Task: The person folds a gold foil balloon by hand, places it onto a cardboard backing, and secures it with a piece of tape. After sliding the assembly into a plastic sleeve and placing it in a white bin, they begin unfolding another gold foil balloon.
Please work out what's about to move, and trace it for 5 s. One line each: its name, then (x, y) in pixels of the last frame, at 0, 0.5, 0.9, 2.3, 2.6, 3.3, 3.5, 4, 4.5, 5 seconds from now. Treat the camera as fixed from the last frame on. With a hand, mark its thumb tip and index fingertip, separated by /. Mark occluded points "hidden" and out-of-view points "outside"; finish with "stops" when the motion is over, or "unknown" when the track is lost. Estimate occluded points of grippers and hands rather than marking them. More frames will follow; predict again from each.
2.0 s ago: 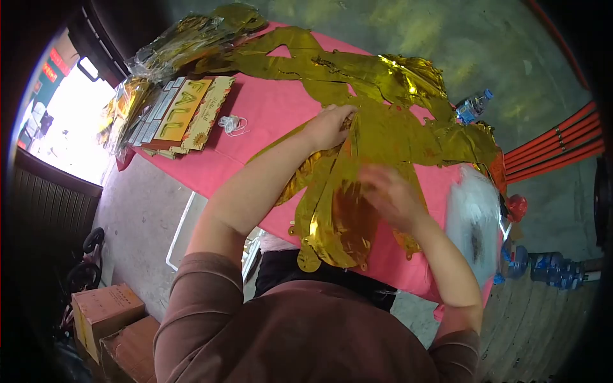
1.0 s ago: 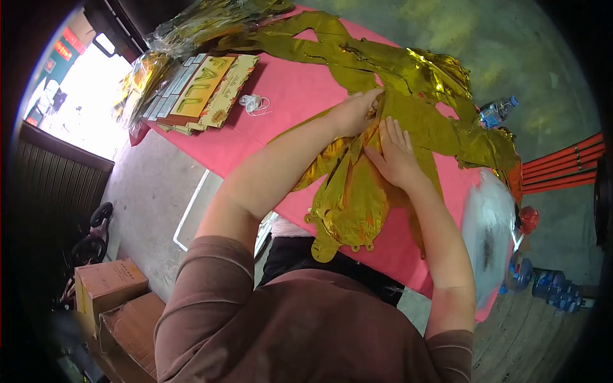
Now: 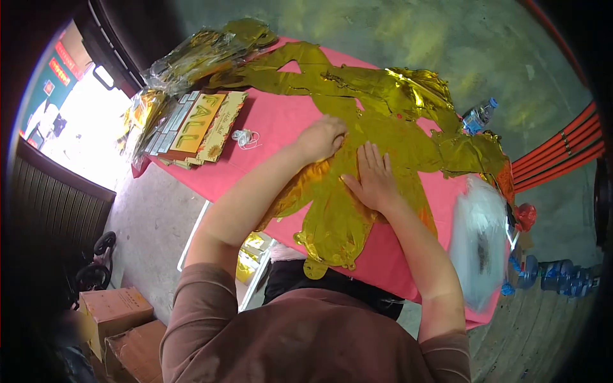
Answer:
gold foil balloon: (350, 165) (350, 165) (352, 162) (349, 160) (350, 160) (353, 169) (350, 168) (376, 177) (378, 178) (345, 180)
left hand: (338, 141)/(344, 133) (345, 143)/(351, 129) (345, 143)/(350, 129) (342, 145)/(349, 129) (343, 144)/(351, 127) (378, 137)/(380, 134) (383, 138)/(385, 135) (389, 151)/(391, 136) (390, 154)/(394, 140) (363, 140)/(365, 135)

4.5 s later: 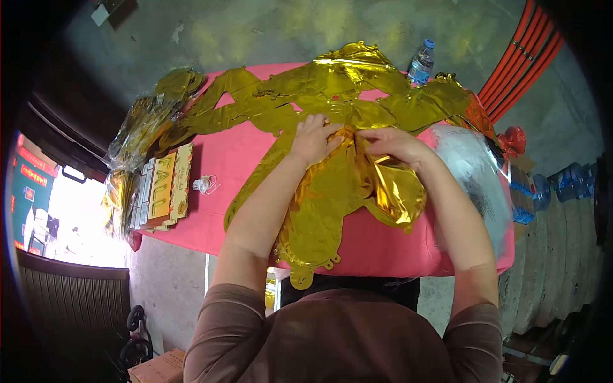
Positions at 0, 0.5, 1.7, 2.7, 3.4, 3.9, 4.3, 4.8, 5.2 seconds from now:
gold foil balloon: (335, 170) (311, 184) (304, 178) (305, 176) (296, 185) (312, 175) (308, 186) stops
left hand: (340, 142)/(340, 127) (318, 137)/(320, 131) (294, 106)/(298, 104) (317, 122)/(314, 109) (249, 194)/(241, 189) (318, 207)/(312, 198) (272, 171)/(271, 157) (305, 203)/(304, 167) (303, 191)/(294, 154)
right hand: (364, 150)/(353, 138) (307, 150)/(299, 137) (317, 190)/(325, 156) (317, 193)/(322, 158) (317, 191)/(322, 157) (322, 191)/(322, 159) (327, 188)/(321, 157) (326, 184)/(322, 156) (319, 184)/(321, 154)

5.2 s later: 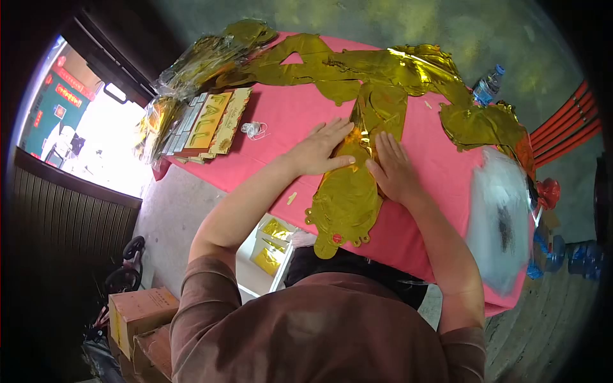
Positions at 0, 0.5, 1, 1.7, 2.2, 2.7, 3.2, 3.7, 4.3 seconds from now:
left hand: (353, 164)/(353, 126) (359, 136)/(361, 113) (352, 139)/(359, 133) (355, 169)/(357, 138) (361, 177)/(363, 140) (314, 187)/(327, 170) (331, 164)/(338, 157) (329, 175)/(344, 168) (329, 188)/(343, 180)
right hand: (370, 162)/(379, 135) (363, 169)/(374, 147) (362, 172)/(371, 145) (363, 172)/(374, 142) (362, 172)/(369, 140) (363, 173)/(369, 142) (362, 173)/(368, 141) (398, 172)/(386, 145) (375, 206)/(366, 196)

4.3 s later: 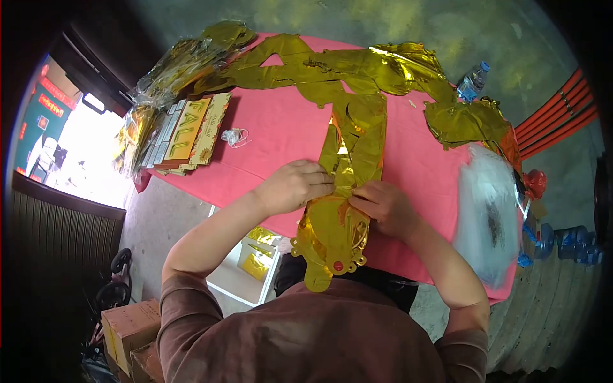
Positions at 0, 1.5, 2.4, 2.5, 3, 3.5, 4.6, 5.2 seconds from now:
gold foil balloon: (345, 182) (349, 133) stops
left hand: (315, 195)/(330, 186) (316, 145)/(322, 134) (318, 149)/(323, 142) (323, 147)/(321, 151) (321, 158)/(311, 160) (350, 180)/(360, 156) (343, 168)/(347, 137) (317, 129)/(319, 113)
right hand: (363, 211)/(353, 201) (372, 146)/(380, 156) (374, 140)/(379, 148) (373, 140)/(377, 147) (372, 141)/(377, 149) (372, 138)/(376, 146) (349, 169)/(364, 136) unknown

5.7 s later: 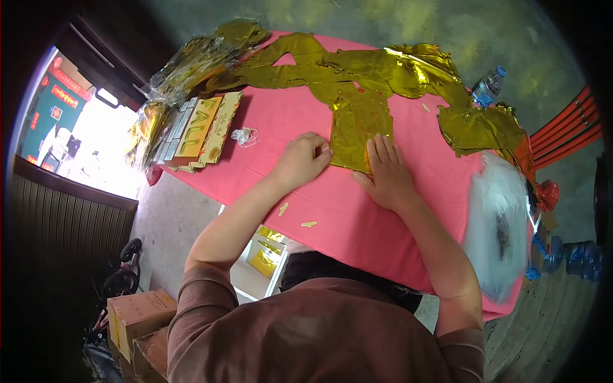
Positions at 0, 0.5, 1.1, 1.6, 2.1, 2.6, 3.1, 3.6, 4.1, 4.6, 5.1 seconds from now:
left hand: (329, 153)/(323, 154) (326, 153)/(321, 147) (324, 137)/(335, 127) (335, 134)/(331, 111) (371, 156)/(375, 130) unknown
right hand: (358, 174)/(373, 140) (358, 174)/(373, 140) (357, 174)/(372, 141) (356, 175)/(372, 141) (356, 175)/(372, 141) (397, 150)/(397, 136) (394, 155)/(380, 137) (390, 131)/(387, 121) (383, 123)/(390, 127) (378, 123)/(387, 123) (378, 122)/(381, 123)

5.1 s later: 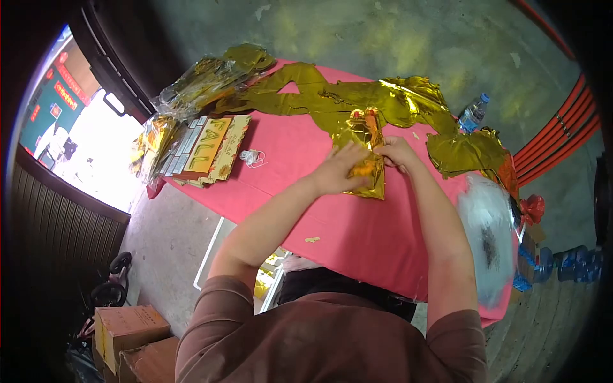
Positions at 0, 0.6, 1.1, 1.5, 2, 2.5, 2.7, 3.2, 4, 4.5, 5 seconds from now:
gold foil balloon: (362, 155) (361, 195) (364, 197) (366, 198) (365, 199) (364, 199) (363, 198) (364, 197) (364, 198) (365, 198) (361, 206)
left hand: (365, 180)/(367, 151) (342, 188)/(340, 189) (329, 191)/(335, 194) (335, 193)/(341, 198) (333, 193)/(338, 197) (337, 195)/(338, 199) (339, 196)/(338, 199) (343, 192)/(338, 187) (342, 196)/(342, 195) (345, 187)/(344, 184) (336, 194)/(339, 188)
right hand: (373, 150)/(375, 150) (380, 189)/(380, 187) (384, 194)/(383, 195) (385, 193)/(384, 194) (386, 195)/(384, 194) (386, 195)/(384, 194) (384, 194)/(384, 195) (383, 194)/(383, 195) (383, 195)/(383, 196) (383, 196)/(383, 197) (383, 200)/(381, 194)

